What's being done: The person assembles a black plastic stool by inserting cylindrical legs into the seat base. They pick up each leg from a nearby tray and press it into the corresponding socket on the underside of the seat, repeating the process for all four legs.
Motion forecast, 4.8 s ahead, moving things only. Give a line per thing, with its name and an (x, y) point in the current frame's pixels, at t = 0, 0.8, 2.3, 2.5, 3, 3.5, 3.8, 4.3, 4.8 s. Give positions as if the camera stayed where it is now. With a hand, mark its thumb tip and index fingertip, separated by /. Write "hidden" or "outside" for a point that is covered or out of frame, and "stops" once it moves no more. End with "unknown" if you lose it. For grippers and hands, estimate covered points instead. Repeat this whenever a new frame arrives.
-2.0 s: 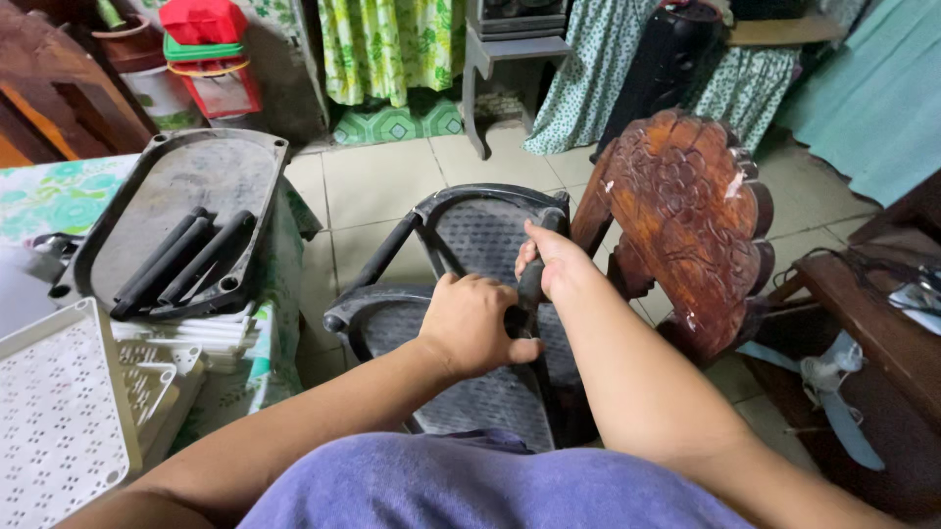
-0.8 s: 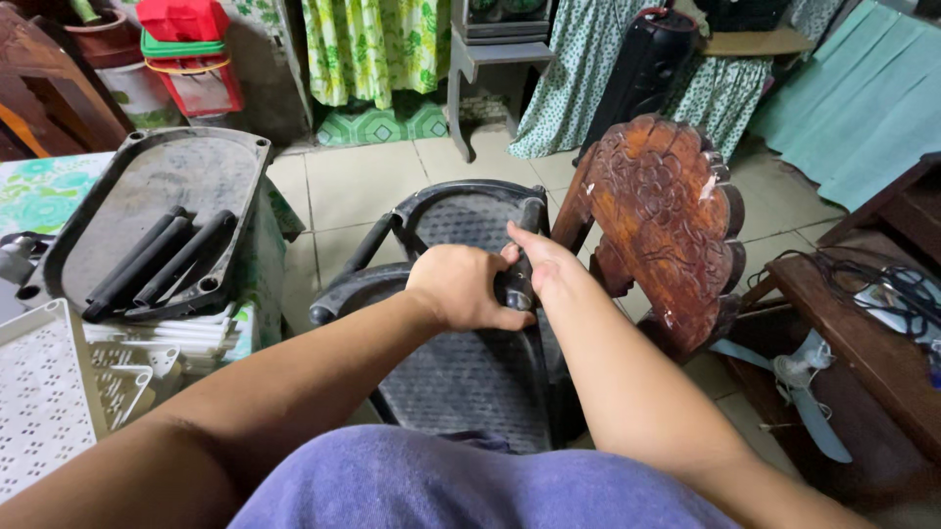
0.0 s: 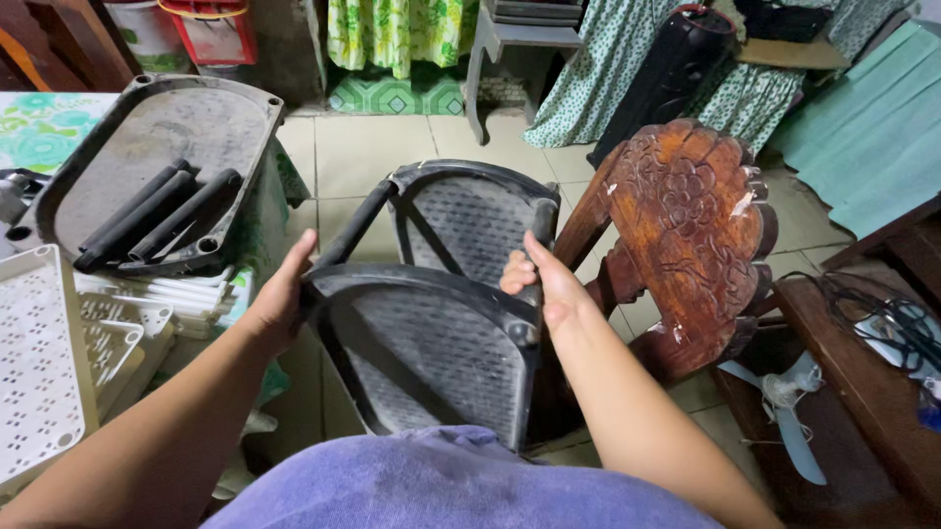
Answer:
black plastic two-tier stool frame: (441, 301) (449, 321) (428, 329) (408, 346) (411, 350) (396, 365) (352, 336) (326, 298) (317, 278)
black cylindrical leg: hidden (317, 283) (274, 305) (266, 284) (323, 257) (313, 281) (356, 250) (380, 219) (372, 201)
left hand: (311, 241)/(342, 267) (473, 312)/(433, 280) (342, 338)/(334, 326) (355, 330)/(354, 311) (410, 352)/(431, 326) (324, 251)/(336, 272) (365, 217)/(370, 235) (392, 198)/(395, 212) (388, 171)/(391, 190)
right hand: (530, 233)/(531, 261) (471, 214)/(471, 239) (500, 226)/(500, 235) (483, 310)/(499, 308) (427, 359)/(426, 337) (431, 359)/(423, 338) (345, 342)/(384, 299) (370, 287)/(403, 288) (394, 298)/(425, 291)

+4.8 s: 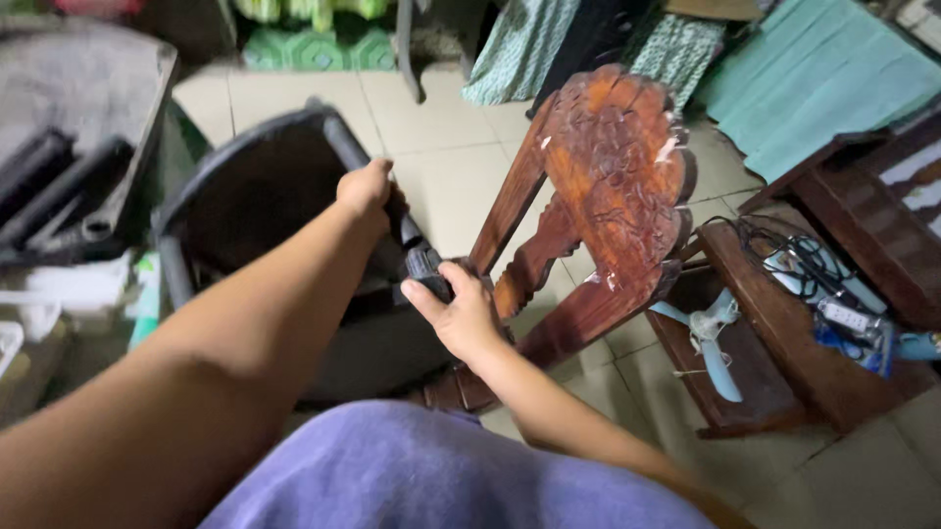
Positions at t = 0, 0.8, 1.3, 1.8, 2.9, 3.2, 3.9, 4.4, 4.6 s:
black plastic two-tier stool frame: (324, 264) (333, 284) (328, 293) (334, 303) (363, 306) (331, 304) (358, 304) (362, 310) (380, 314)
black cylindrical leg: (373, 185) (392, 192) (377, 203) (379, 215) (350, 265) (420, 176) (436, 224) (389, 241) (365, 257)
left hand: (390, 154)/(394, 175) (386, 162)/(409, 183) (366, 170)/(389, 188) (390, 197)/(395, 239) (284, 187)/(275, 180) (221, 167)/(221, 166) (296, 162)/(295, 174) (317, 162)/(303, 160) (349, 172)/(343, 149)
right hand: (413, 286)/(439, 279) (457, 268)/(466, 251) (422, 268)/(442, 256) (399, 253)/(408, 261) (340, 300)/(349, 284) (409, 211)/(422, 217) (444, 209)/(433, 239) (426, 212)/(397, 252) (379, 263)/(394, 269)

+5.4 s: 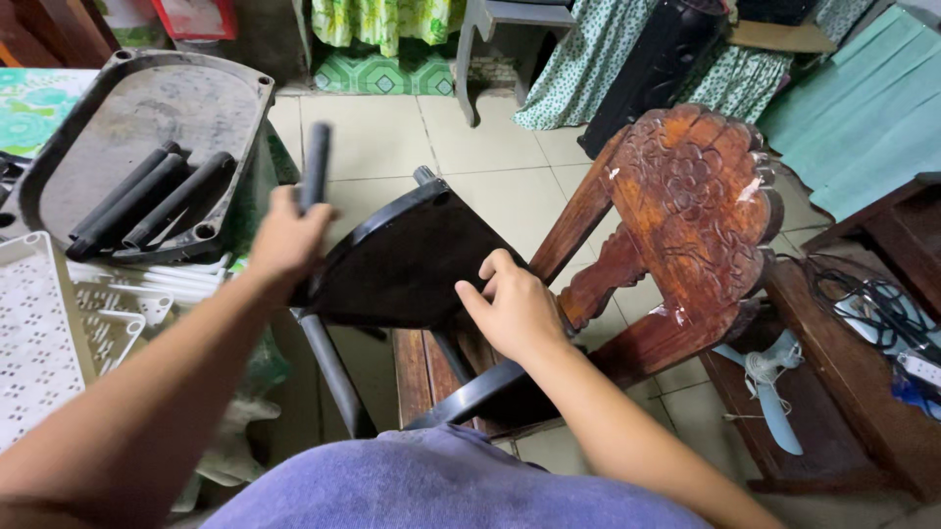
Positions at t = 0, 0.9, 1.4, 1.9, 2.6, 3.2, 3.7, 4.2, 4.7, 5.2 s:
black plastic two-tier stool frame: (419, 309) (416, 290) (429, 303) (441, 297) (495, 317) (520, 304) (524, 323) (456, 332) (493, 328) (482, 337)
black cylindrical leg: (309, 213) (97, 208) (143, 217) stops
left hand: (328, 211)/(303, 210) (133, 249)/(120, 224) (344, 313)/(328, 311) (371, 267)/(369, 275) (442, 227)/(399, 178) (479, 230)/(457, 225) (481, 215)/(452, 195) (456, 251)/(451, 232) (474, 269)/(466, 267) (526, 286)/(507, 284)
right hand: (461, 285)/(488, 275) (477, 272)/(498, 276) (478, 272)/(498, 275) (471, 273)/(485, 272) (430, 328)/(447, 313) (426, 314)/(440, 327) (453, 302)/(468, 309) (451, 254)/(468, 277) (459, 265)/(474, 291) (511, 228)/(508, 258)

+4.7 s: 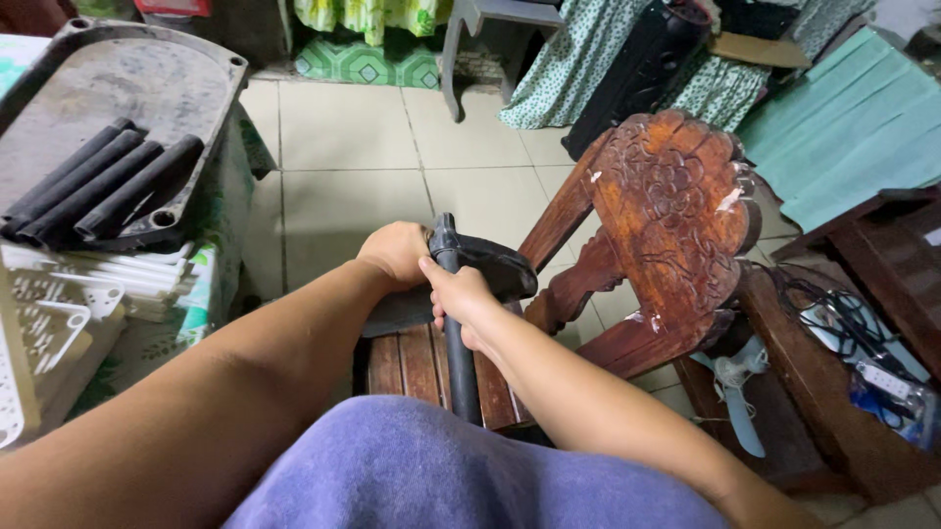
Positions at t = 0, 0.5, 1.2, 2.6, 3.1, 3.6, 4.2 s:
black plastic two-tier stool frame: (448, 323) (437, 332) (457, 357) (445, 327) (443, 344) (441, 355) (439, 361)
left hand: (433, 263)/(426, 260) (483, 284)/(465, 280) (488, 305)/(476, 317) (484, 306)/(479, 318) (452, 334)/(433, 363) (458, 300)/(444, 307) (479, 337)/(464, 326)
right hand: (417, 258)/(431, 285) (475, 223)/(470, 253) (508, 189)/(514, 206) (508, 179)/(505, 203) (527, 179)/(534, 195) (480, 223)/(476, 240) (471, 219)/(468, 242)

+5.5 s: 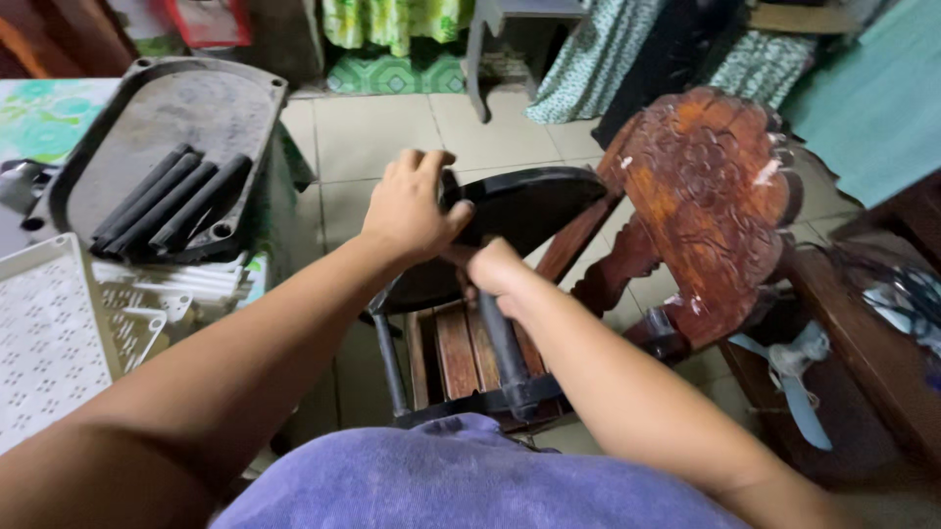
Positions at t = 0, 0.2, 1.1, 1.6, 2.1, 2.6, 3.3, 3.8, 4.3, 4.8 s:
black plastic two-tier stool frame: (507, 294) (526, 296) (546, 285) (464, 297) (465, 317) (450, 336) (439, 322) (459, 317) (490, 306) (466, 290)
left hand: (464, 212)/(450, 167) (479, 218)/(469, 192) (552, 196)/(532, 185) (348, 279)/(324, 286) (325, 318)/(329, 347) (318, 322)/(321, 361) (429, 218)/(423, 233) (453, 179)/(439, 187) (451, 182)/(444, 197) (548, 292)/(497, 303)
right hand: (442, 249)/(453, 264) (434, 259)/(442, 272) (443, 266)/(449, 286) (507, 209)/(520, 228) (590, 224)/(582, 249) (556, 277)/(567, 282) (455, 252)/(461, 263) (450, 284)/(454, 280) (448, 282)/(453, 278) (522, 212)/(527, 225)

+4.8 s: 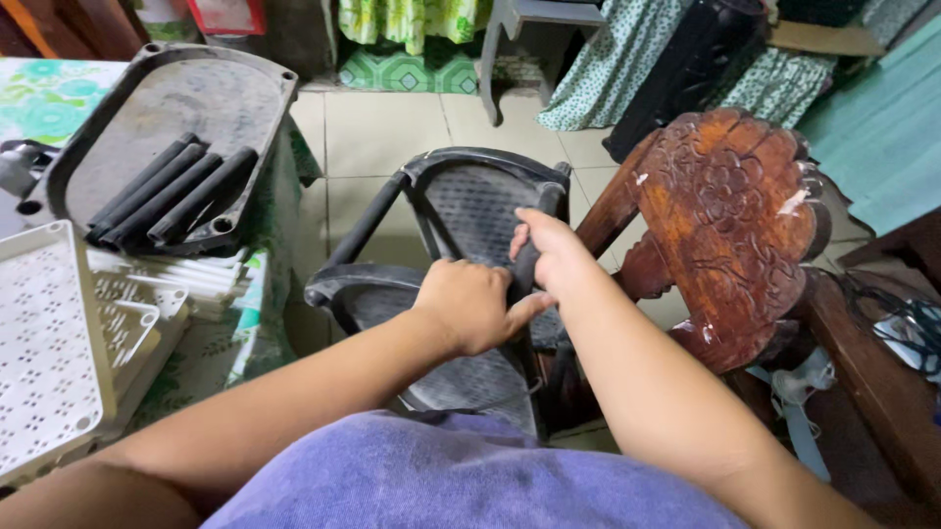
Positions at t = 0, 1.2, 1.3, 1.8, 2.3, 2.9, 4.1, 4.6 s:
black plastic two-tier stool frame: (456, 287) (484, 290) (487, 288) (502, 295) (500, 291) (516, 298) (523, 294) (454, 305)
left hand: (544, 299)/(489, 304) (432, 218)/(422, 166) (434, 211)/(422, 180) (451, 200)/(429, 188) (391, 199)/(373, 193) (453, 265)/(457, 274) (390, 244)/(415, 274) (365, 189)/(382, 200)
right hand: (516, 206)/(521, 221) (540, 224)/(564, 219) (531, 212)/(568, 172) (407, 403)/(443, 391) (430, 426)/(445, 392) (455, 410)/(489, 368) (455, 345)/(464, 285) (465, 341)/(449, 270)

